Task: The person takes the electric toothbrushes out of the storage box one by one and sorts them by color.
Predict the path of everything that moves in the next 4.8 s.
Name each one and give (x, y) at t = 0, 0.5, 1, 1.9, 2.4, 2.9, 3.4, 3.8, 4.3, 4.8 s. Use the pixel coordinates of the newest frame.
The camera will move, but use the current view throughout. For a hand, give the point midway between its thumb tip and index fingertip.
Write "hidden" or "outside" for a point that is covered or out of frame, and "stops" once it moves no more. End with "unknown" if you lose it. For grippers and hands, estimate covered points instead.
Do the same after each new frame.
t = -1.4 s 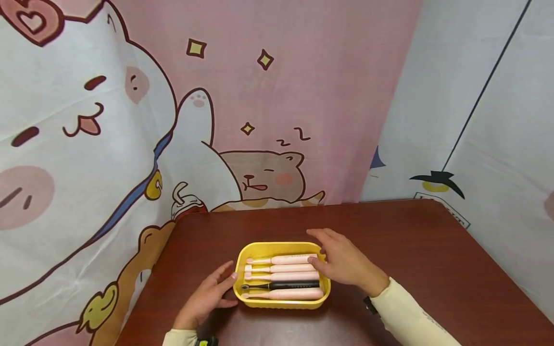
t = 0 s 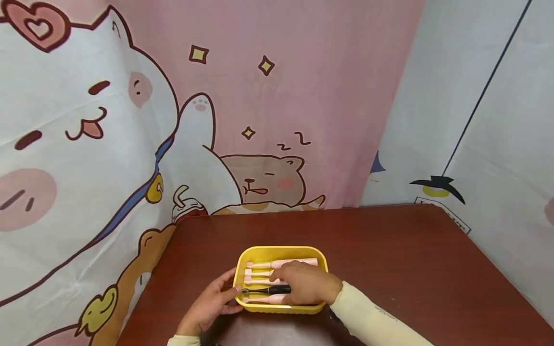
pink electric toothbrush: (277, 300) (280, 299) (278, 299) (275, 270) (270, 244) (270, 223) (277, 213) stops
right hand: (281, 294) (283, 301) (286, 302) (280, 270) (274, 246) (275, 223) (283, 213) stops

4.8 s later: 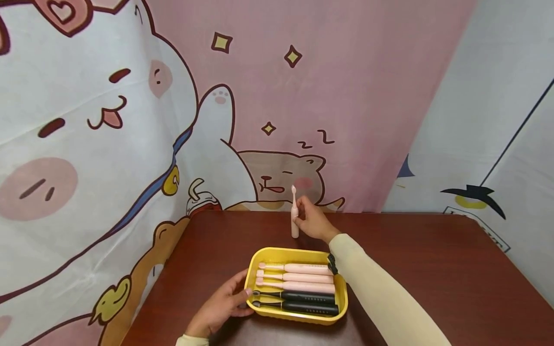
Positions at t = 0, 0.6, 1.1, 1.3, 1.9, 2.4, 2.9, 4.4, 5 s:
black electric toothbrush: (296, 296) (296, 296) (296, 296) (296, 296) (296, 296) (296, 296) (296, 296) (291, 307) (290, 310)
right hand: (300, 214) (299, 215) (301, 213) (302, 213) (302, 216) (288, 244) (288, 286) (298, 311) (298, 310)

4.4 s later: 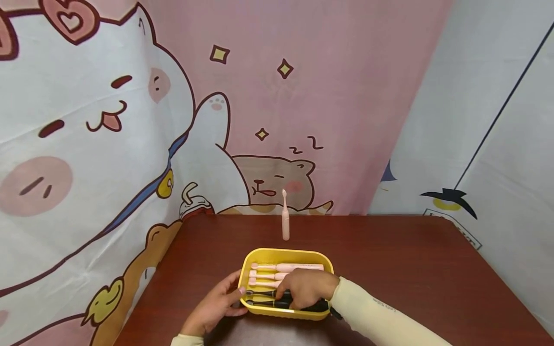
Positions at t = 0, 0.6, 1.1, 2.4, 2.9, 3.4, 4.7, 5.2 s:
black electric toothbrush: (285, 296) (285, 298) (284, 297) (292, 295) (289, 284) (291, 270) (366, 237) (401, 246)
right hand: (290, 307) (290, 306) (291, 305) (293, 294) (290, 281) (292, 263) (371, 237) (407, 246)

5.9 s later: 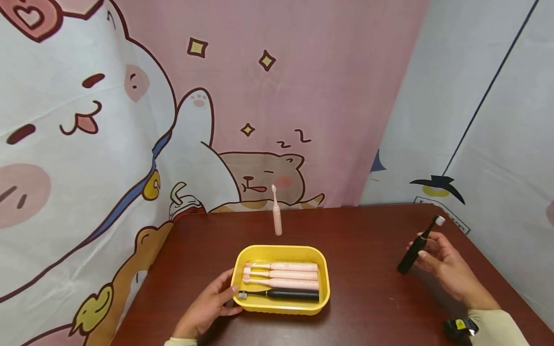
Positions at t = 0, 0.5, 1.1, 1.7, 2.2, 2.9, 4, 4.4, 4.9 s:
right hand: (423, 245) (422, 247) (423, 250) (425, 250) (441, 240) (435, 223) (316, 237) (297, 246) (283, 257)

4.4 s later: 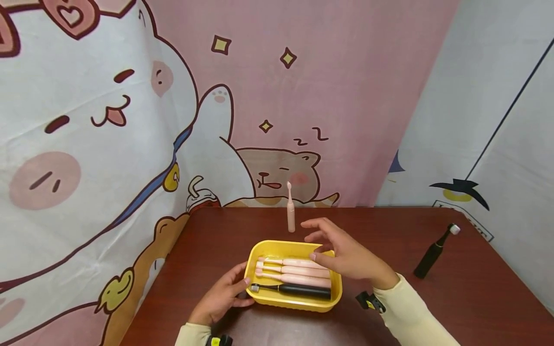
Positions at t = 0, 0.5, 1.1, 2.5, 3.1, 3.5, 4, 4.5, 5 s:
right hand: (311, 243) (297, 253) (293, 267) (293, 281) (292, 286) (293, 291) (293, 294) stops

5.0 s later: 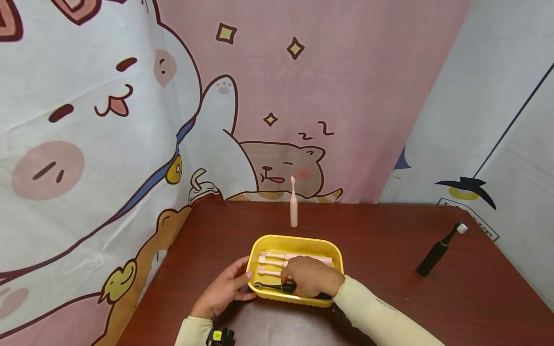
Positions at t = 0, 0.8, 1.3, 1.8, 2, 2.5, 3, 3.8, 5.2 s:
black electric toothbrush: (291, 288) (293, 289) (294, 286) (296, 274) (298, 272) (302, 267) (315, 258) (328, 251) (367, 245)
right hand: (297, 293) (297, 290) (294, 286) (296, 273) (298, 271) (302, 265) (314, 256) (330, 248) (371, 242)

